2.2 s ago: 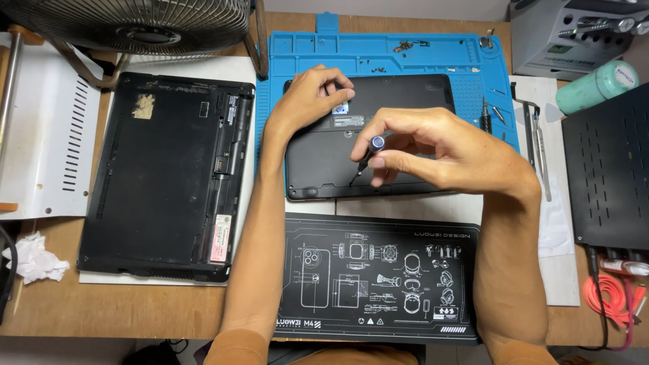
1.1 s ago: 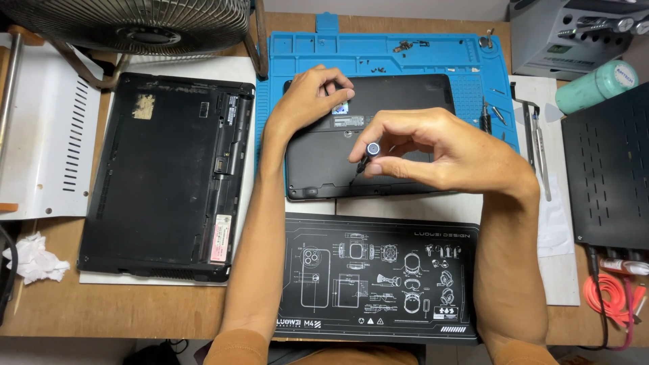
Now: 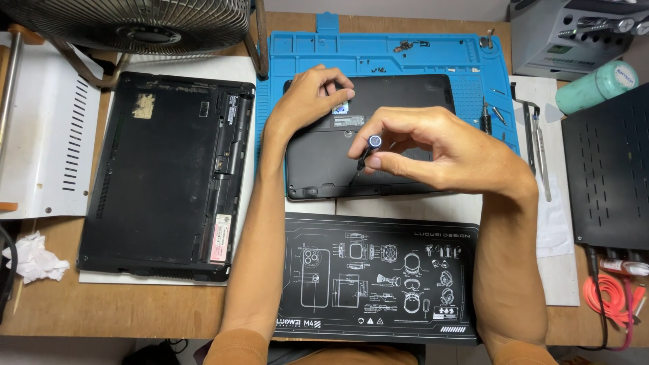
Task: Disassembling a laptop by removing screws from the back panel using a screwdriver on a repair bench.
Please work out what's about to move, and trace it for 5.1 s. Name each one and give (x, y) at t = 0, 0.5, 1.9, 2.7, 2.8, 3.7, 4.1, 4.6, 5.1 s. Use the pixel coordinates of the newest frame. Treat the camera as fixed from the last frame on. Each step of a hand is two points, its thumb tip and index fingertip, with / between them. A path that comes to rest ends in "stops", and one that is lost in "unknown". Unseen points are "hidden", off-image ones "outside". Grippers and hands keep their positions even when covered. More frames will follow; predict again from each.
black precision screwdriver with blue cap: (363, 160) (363, 159) (368, 154) (370, 157) (370, 154) (471, 58) (468, 58) (459, 59) (459, 73)
left hand: (350, 93)/(353, 96) (351, 93)/(352, 95) (351, 93)/(352, 96) (350, 94)/(352, 95) (350, 93)/(352, 95) (363, 97)/(371, 104) (364, 109)/(370, 105) (366, 112)/(362, 113) (370, 115)/(368, 115)
right hand: (370, 163)/(353, 155) (368, 162)/(354, 156) (371, 154)/(357, 151) (377, 159)/(359, 156) (372, 165)/(359, 156) (491, 34)/(507, 25) (490, 32)/(504, 27) (474, 33)/(488, 29) (471, 64)/(485, 47)

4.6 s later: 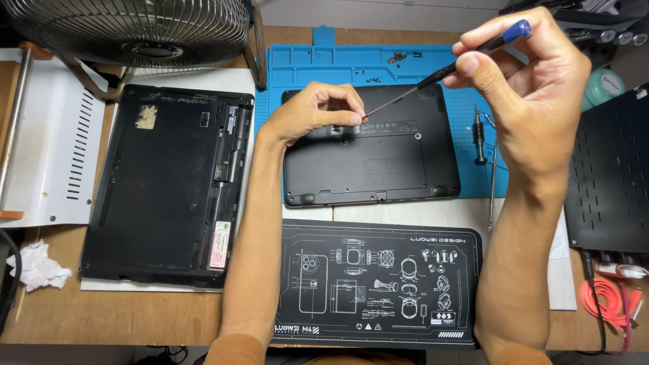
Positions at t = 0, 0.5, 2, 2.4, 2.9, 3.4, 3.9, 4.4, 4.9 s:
black precision screwdriver with blue cap: (446, 72) (447, 84) (465, 99) (460, 99) (464, 100) (464, 103) (459, 101) stops
left hand: (361, 121)/(358, 122) (365, 124)/(364, 124) (312, 53)/(312, 77) (310, 52)/(310, 77) (306, 51)/(307, 75) stops
right hand: (460, 48)/(472, 44) (458, 76)/(470, 60) (468, 94)/(475, 78) (468, 88)/(469, 72) (466, 77)/(475, 65) (473, 77)/(473, 67) (452, 83)/(476, 89) (453, 91)/(494, 85) (456, 86)/(499, 81)

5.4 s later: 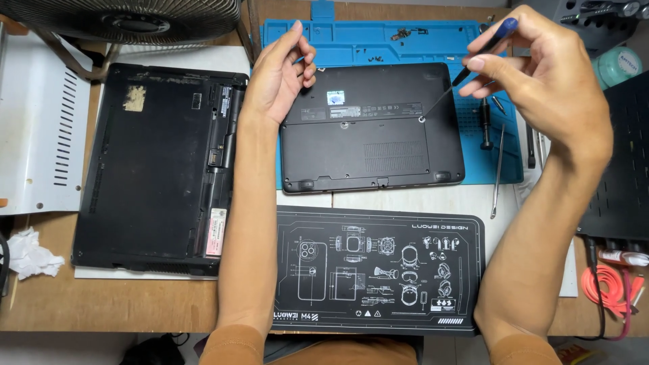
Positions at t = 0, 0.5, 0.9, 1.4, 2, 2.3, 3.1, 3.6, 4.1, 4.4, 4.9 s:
black precision screwdriver with blue cap: (465, 72) (465, 73) (416, 68) (369, 84) (361, 87) (360, 90) (403, 72) (408, 73) (459, 52) (477, 47) (489, 45)
left hand: (301, 25)/(303, 52) (300, 24)/(302, 51) (300, 24)/(302, 51) (296, 24)/(299, 50) (297, 24)/(301, 52) (308, 31)/(311, 59) (331, 81)/(326, 86) (311, 90)/(319, 96) (319, 93)/(320, 96) (304, 88)/(322, 98) (326, 96)/(321, 94)
right hand: (471, 60)/(479, 52) (465, 58)/(472, 57) (412, 54)/(428, 42) (366, 76)/(371, 68) (343, 82)/(380, 76) (346, 86)/(374, 81) (400, 63)/(408, 56) (406, 62)/(414, 55) (461, 36)/(470, 25) (482, 27)/(494, 22) (496, 23)/(509, 21)

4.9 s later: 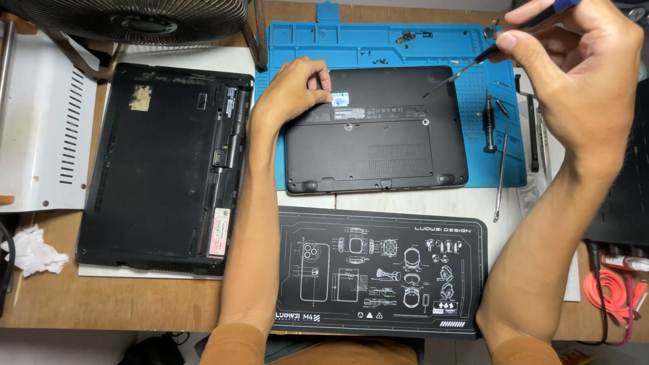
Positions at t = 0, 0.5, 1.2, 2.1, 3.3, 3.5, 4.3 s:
black precision screwdriver with blue cap: (495, 50) (482, 53) (453, 67) (444, 74) (449, 73) (455, 62) (468, 45)
left hand: (330, 99)/(326, 96) (328, 96)/(327, 97) (331, 100)/(330, 94) (331, 96)/(332, 94) (298, 90)/(312, 100) (337, 86)/(336, 90) (377, 86)/(367, 79)
right hand: (502, 28)/(516, 26) (485, 33)/(496, 30) (453, 52)/(461, 45) (451, 54)/(461, 51) (455, 51)/(465, 47) (468, 42)/(475, 36) (494, 18)/(504, 14)

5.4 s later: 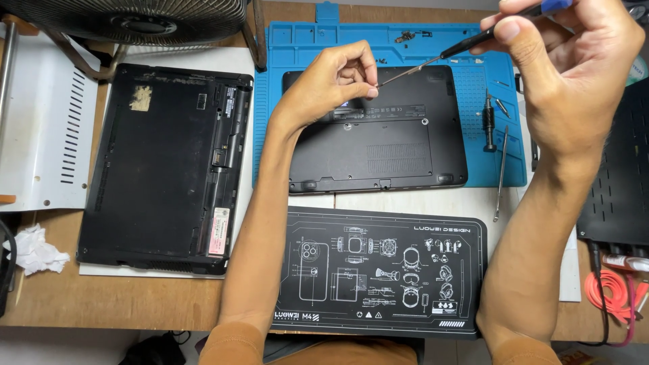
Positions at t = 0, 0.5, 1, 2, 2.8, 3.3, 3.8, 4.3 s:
black precision screwdriver with blue cap: (469, 44) (469, 48) (471, 49) (486, 35) (395, 124) (373, 154) (374, 159) (374, 168)
left hand: (379, 92)/(369, 85) (377, 99)/(372, 90) (382, 106)/(373, 97) (381, 72)/(364, 66) (345, 39)/(358, 35) (343, 36)/(357, 35) (343, 36)/(354, 35) (314, 0)/outside
right hand: (502, 12)/(511, 12) (496, 13)/(511, 11) (502, 10)/(515, 11) (537, 0)/outside (405, 119)/(404, 109) (379, 155)/(372, 146) (374, 154)/(386, 143) (388, 164)/(385, 163)

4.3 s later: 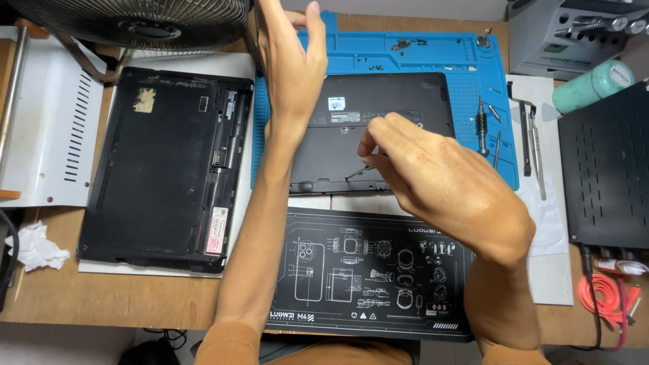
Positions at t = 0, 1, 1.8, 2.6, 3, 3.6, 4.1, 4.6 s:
black precision screwdriver with blue cap: (368, 166) (376, 170) (372, 158) (361, 154) (426, 63) (399, 56) (396, 73) (386, 74)
left hand: (313, 8)/outside outside/(322, 3) (361, 102)/(373, 76) (336, 97)/(338, 69) (323, 92)/(324, 64) (297, 60)/(306, 44) (320, 60)/(323, 36) (339, 88)/(345, 60)
right hand: (381, 162)/(378, 161) (371, 161)/(383, 155) (387, 164)/(367, 141) (348, 161)/(359, 142) (414, 67)/(415, 61) (401, 54)/(397, 53) (406, 51)/(402, 49) (389, 63)/(389, 59)

